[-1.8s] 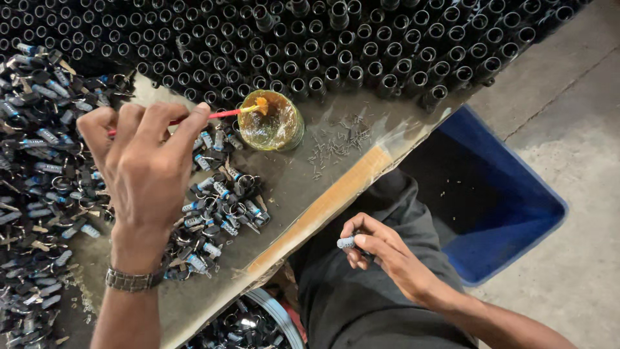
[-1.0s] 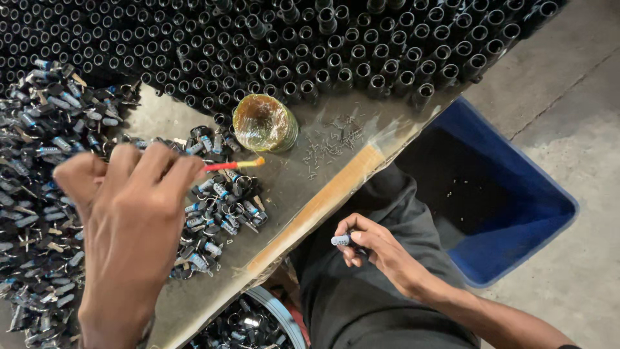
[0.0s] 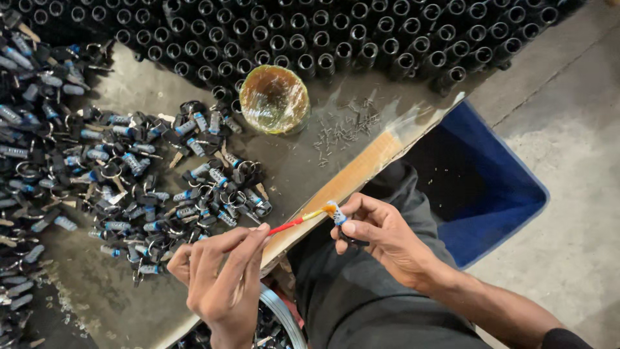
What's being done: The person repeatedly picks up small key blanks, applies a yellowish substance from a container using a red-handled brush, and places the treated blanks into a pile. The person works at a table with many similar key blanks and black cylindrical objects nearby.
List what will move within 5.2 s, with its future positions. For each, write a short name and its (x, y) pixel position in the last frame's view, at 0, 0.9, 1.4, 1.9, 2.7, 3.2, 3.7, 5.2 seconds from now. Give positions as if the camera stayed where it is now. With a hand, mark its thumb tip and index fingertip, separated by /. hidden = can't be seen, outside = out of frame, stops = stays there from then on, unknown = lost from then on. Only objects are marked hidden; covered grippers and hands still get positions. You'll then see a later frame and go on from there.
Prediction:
red-handled brush: (271, 232) (215, 137) (224, 128) stops
silver-blue lock cylinder with key: (339, 217) (320, 234) hidden hidden hidden hidden hidden hidden
silver-blue lock cylinder with key: hidden hidden hidden hidden (346, 228) (367, 232) (360, 222) (339, 233)
left hand: (265, 234)/(258, 226) (201, 147)/(192, 139) (229, 208)/(217, 192) (228, 193)/(217, 187) (346, 260)/(342, 249) (338, 190)/(325, 164) (323, 226)/(308, 207) (330, 237)/(322, 232)
right hand: (348, 224)/(345, 218) (333, 244)/(319, 230) outside/(216, 339) (315, 246)/(294, 241) (368, 217)/(339, 239) (362, 241)/(365, 231) (365, 223)/(353, 226) (344, 254)/(349, 228)

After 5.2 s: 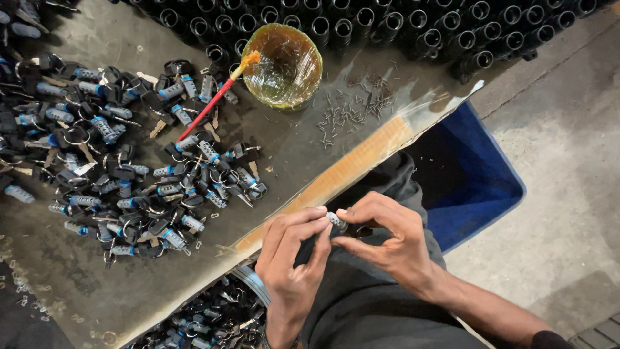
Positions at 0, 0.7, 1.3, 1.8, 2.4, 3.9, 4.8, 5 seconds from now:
red-handled brush: (218, 97) (218, 97) (218, 97) (218, 97) (217, 81) (272, 207) (250, 190) (218, 101)
silver-blue lock cylinder with key: (337, 221) (337, 221) (335, 217) (343, 219) (356, 213) (341, 196) (333, 190) (326, 198)
left hand: (327, 226)/(320, 220) (324, 228)/(317, 223) (327, 226)/(321, 224) (334, 225)/(323, 223) (205, 96)/(197, 94) (260, 215)/(252, 204) (236, 202)/(232, 193) (211, 118)/(188, 95)
right hand: (339, 243)/(347, 216) (338, 242)/(346, 215) (341, 236)/(346, 213) (347, 237)/(349, 213) (363, 217)/(339, 222) (350, 194)/(341, 191) (345, 194)/(337, 193) (342, 204)/(330, 197)

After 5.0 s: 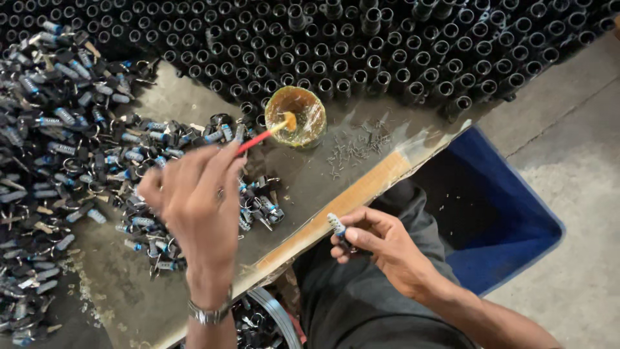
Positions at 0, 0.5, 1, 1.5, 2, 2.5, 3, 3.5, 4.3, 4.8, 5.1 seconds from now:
red-handled brush: (247, 146) (252, 139) (252, 139) (252, 139) (252, 139) (252, 139) (252, 139) (252, 139) (252, 139) (226, 146) (229, 172)
silver-blue lock cylinder with key: (337, 227) outside hidden hidden hidden hidden hidden hidden hidden hidden hidden
silver-blue lock cylinder with key: hidden hidden hidden (343, 226) (371, 257) (366, 247) (360, 244) (356, 244) (356, 255) (354, 243) (352, 236)
left hand: (240, 159)/(225, 143) (160, 253)/(148, 241) (268, 180)/(262, 174) (319, 261)/(328, 245) (342, 207)/(334, 183) (346, 225)/(329, 194) (332, 250)/(328, 245) (346, 248)/(339, 242) (263, 179)/(249, 164) (211, 163)/(204, 157) (218, 185)/(212, 175)
right hand: (351, 232)/(341, 226) outside (305, 299)/(290, 286) (347, 237)/(324, 235) (367, 269)/(359, 253) (363, 259)/(366, 248) (366, 254)/(356, 243) (361, 257)/(352, 247) (360, 264)/(351, 253) (360, 255)/(355, 243) (358, 247)/(352, 236)

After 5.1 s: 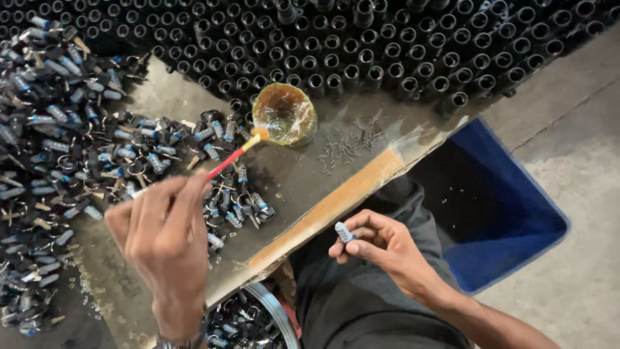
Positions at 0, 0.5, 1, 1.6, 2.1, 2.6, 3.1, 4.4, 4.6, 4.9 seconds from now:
red-handled brush: (215, 172) (258, 220) (270, 239) (274, 244) (264, 236) (217, 121) stops
silver-blue lock cylinder with key: (345, 234) (343, 221) (340, 222) (339, 222) (337, 221) (245, 318) hidden hidden hidden hidden
silver-blue lock cylinder with key: hidden hidden hidden hidden hidden hidden hidden (362, 251) (364, 241) (362, 233)
left hand: (207, 184)/(199, 174) (247, 231)/(236, 214) (264, 249)/(253, 236) (261, 254)/(255, 243) (254, 243)/(244, 236) (200, 155)/(177, 134) (256, 184)/(236, 183) (342, 201)/(332, 175) (340, 220)/(326, 191) (331, 234)/(328, 220)
right hand: (351, 246)/(345, 234) (351, 229)/(342, 228) (351, 228)/(342, 227) (350, 227)/(341, 225) (347, 228)/(339, 226) (275, 338)/(254, 310) (283, 316)/(270, 303) (371, 253)/(354, 267) (371, 243)/(352, 253) (365, 238)/(350, 240)

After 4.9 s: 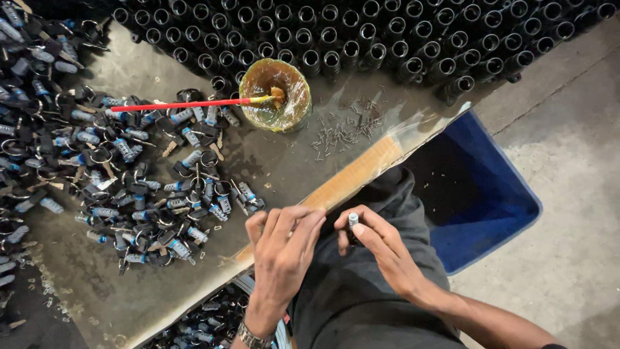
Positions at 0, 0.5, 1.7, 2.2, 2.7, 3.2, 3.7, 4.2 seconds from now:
silver-blue lock cylinder with key: (354, 222) (367, 207) (359, 196) (362, 183) (351, 213) (343, 218) (347, 223) (350, 215)
left hand: (322, 224)/(320, 209) (315, 199)/(310, 195) (324, 201)/(317, 196) (300, 202)/(300, 205) (329, 227)/(321, 220) (333, 227)/(323, 222) (337, 228)/(328, 223) (163, 93)/(174, 93)
right hand: (357, 227)/(341, 230) (370, 214)/(352, 215) (338, 202)/(340, 196) (341, 192)/(344, 177) (354, 228)/(342, 203) (343, 241)/(342, 205) (351, 239)/(344, 210) (358, 226)/(347, 212)

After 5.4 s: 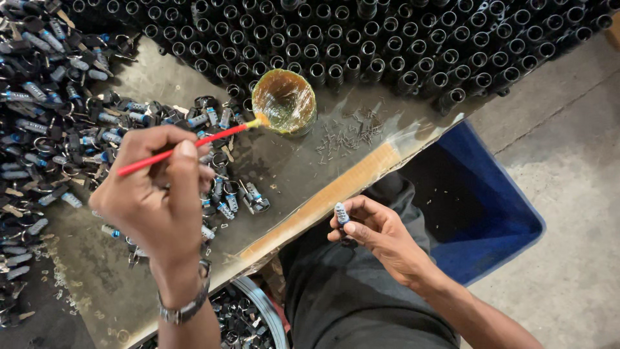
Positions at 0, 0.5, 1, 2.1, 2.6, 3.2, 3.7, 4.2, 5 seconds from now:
red-handled brush: (196, 144) (247, 235) (247, 234) (216, 134) stops
silver-blue lock cylinder with key: (342, 216) (338, 215) (336, 218) (236, 317) hidden hidden hidden hidden hidden
silver-blue lock cylinder with key: (255, 193) (255, 193) (255, 193) (255, 193) (289, 215) (331, 243) (365, 257) (353, 233) (339, 239)
left hand: (174, 139)/(183, 139) (219, 241)/(217, 232) (227, 241)/(223, 235) (164, 225)/(155, 224) (266, 206)/(257, 191) (320, 264)/(306, 224) (337, 229)/(314, 187) (323, 227)/(317, 207) (332, 247)/(326, 240)
right hand: (348, 226)/(341, 215) (347, 225)/(340, 218) (346, 228)/(339, 221) (258, 335)/(240, 311) (297, 285)/(285, 274) (338, 244)/(324, 248) (360, 261)/(348, 260) (362, 244)/(345, 236) (349, 257)/(349, 240)

